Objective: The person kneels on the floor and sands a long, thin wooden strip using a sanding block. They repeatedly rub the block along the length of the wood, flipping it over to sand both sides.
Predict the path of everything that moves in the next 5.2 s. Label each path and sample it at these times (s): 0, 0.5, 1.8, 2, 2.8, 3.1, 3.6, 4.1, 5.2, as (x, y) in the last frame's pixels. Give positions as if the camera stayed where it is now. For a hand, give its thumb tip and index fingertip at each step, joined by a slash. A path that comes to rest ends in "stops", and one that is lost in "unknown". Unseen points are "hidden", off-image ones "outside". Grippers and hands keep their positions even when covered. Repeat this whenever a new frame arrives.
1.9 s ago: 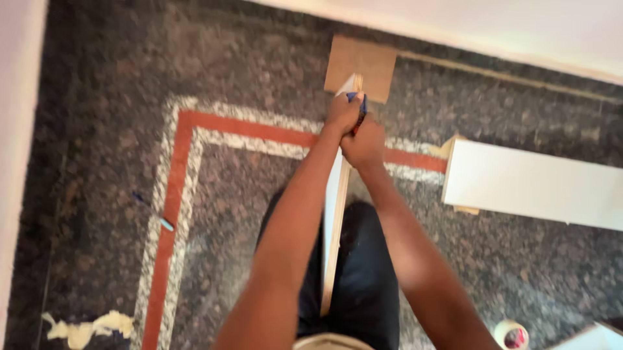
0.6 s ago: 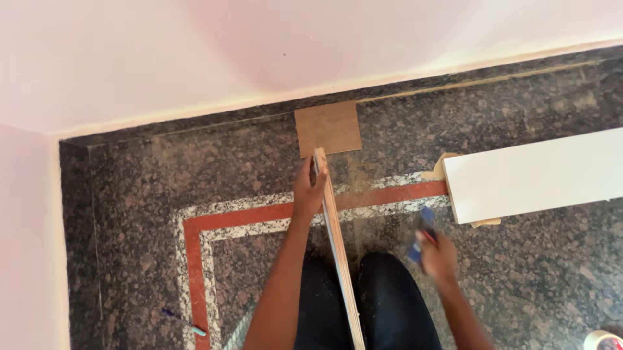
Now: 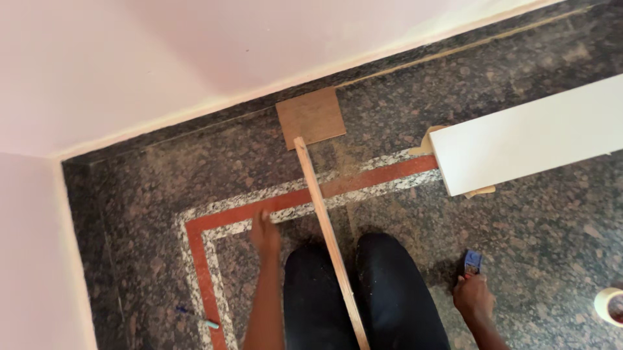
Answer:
long white-faced plywood plank: (331, 245) (331, 245) (339, 254) (335, 262) (337, 273) (332, 271) (341, 298) (339, 294) (332, 282)
left hand: (267, 215)/(265, 212) (271, 325)/(250, 315) (267, 329)/(249, 318) (269, 329)/(251, 317) (269, 327)/(250, 316) (269, 325)/(250, 315) (269, 331)/(249, 318) stops
right hand: (459, 276)/(474, 281) (390, 269)/(402, 251) (361, 321)/(373, 295) (356, 326)/(359, 302) (359, 325)/(360, 310) (351, 331)/(349, 317) outside/(364, 341) outside outside

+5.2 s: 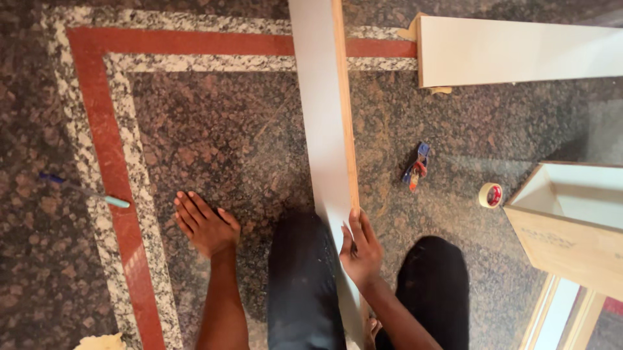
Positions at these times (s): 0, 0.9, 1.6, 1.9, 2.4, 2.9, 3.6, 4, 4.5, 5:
long white-faced plywood plank: (329, 136) (335, 135) (350, 149) stops
small blue and red hand plane: (419, 166) (419, 166) (418, 162) (419, 168) (365, 254) (356, 190) (359, 232) (352, 172) (351, 172) (368, 269)
left hand: (219, 208)/(188, 192) (224, 201)/(191, 188) (354, 180)/(341, 166) (341, 196)/(326, 182) (367, 241)/(341, 224) (344, 167)/(324, 158) (345, 214)/(330, 198) (341, 145)/(321, 135) (337, 147)/(327, 140) (353, 248)/(336, 229)
right hand: (348, 227)/(354, 210) (401, 206)/(407, 196) (409, 157)/(420, 165) (419, 158)/(421, 173) (363, 278)/(377, 252) (352, 210)/(366, 194) (353, 251)/(368, 236) (348, 194)/(360, 193) (343, 191)/(360, 182) (354, 287)/(371, 256)

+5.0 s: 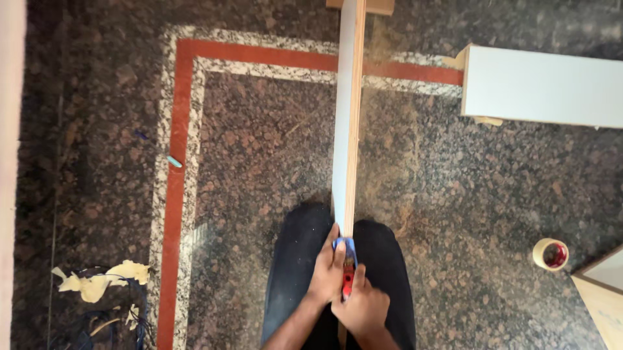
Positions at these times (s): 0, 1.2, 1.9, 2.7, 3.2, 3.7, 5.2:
long white-faced plywood plank: (347, 148) (347, 148) (350, 149) (360, 174) (362, 221) (365, 226) (330, 250)
small blue and red hand plane: (348, 267) (358, 85) (430, 239) (437, 295) stops
left hand: (341, 247)/(333, 228) (351, 70)/(351, 85) (358, 132)/(342, 109) (354, 248)/(341, 209) (361, 242)/(353, 207) (354, 230)/(346, 194) (307, 242)/(290, 205)
right hand: (336, 287)/(360, 262) (344, 103)/(361, 102) (424, 230)/(431, 246) (420, 283)/(432, 305) unknown

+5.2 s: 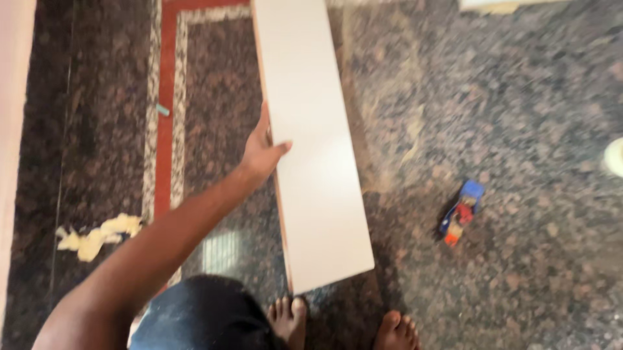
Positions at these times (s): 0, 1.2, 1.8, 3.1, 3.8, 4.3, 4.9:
long white-faced plywood plank: (310, 131) (375, 118) (345, 68) (341, 88) (338, 73) (340, 81) (350, 83)
left hand: (290, 142)/(266, 102) (345, 150)/(334, 129) (367, 123)/(330, 80) (360, 115)/(332, 83) (354, 116)/(332, 85) (353, 114)/(330, 83) (361, 114)/(332, 78)
right hand: (423, 313)/(432, 307) (386, 239)/(386, 222) (350, 223)/(365, 206) (455, 287)/(467, 266) (345, 198)/(357, 197) (341, 198)/(355, 196) (347, 198)/(360, 198)

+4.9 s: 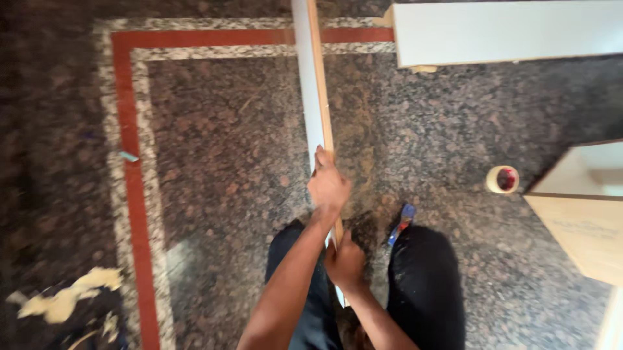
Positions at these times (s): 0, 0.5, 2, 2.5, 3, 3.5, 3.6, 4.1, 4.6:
small blue and red hand plane: (402, 223) (402, 223) (407, 219) (408, 254) (347, 296) (351, 291) (351, 291) (349, 280) (347, 275)
left hand: (339, 175)/(315, 145) (346, 175)/(315, 144) (340, 256)/(329, 241) (340, 269)/(319, 251) (352, 284)/(323, 262) (345, 271)/(326, 248) (345, 272)/(326, 248) (343, 258)/(320, 237) (343, 246)/(322, 229)
right hand: (330, 241)/(340, 239) (327, 238)/(340, 236) (392, 217)/(404, 226) (401, 256)/(414, 270) (342, 323)/(355, 315) (340, 318)/(360, 303) (339, 319)/(359, 302) (341, 307)/(358, 292) (338, 298)/(351, 285)

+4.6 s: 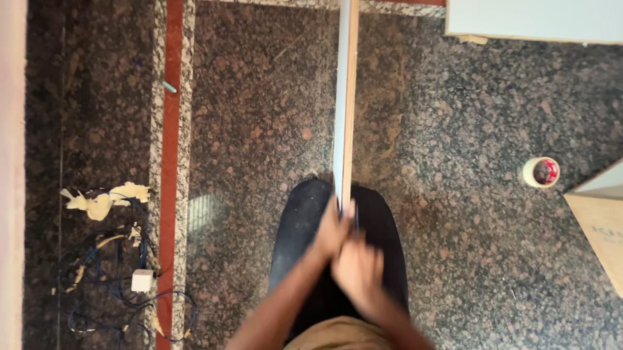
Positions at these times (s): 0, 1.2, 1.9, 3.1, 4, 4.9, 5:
small blue and red hand plane: (352, 226) (349, 198) (350, 236) (355, 145) (349, 222) (350, 239) (350, 237)
left hand: (353, 199)/(336, 181) (354, 173)/(337, 159) (352, 206)/(338, 187) (356, 124)/(344, 118) (350, 189)/(341, 171) (351, 205)/(338, 184) (351, 209)/(336, 191)
right hand: (340, 245)/(355, 237) (339, 215)/(363, 182) (339, 244)/(360, 209) (345, 158)/(360, 129) (337, 223)/(357, 192) (338, 243)/(360, 210) (338, 250)/(359, 215)

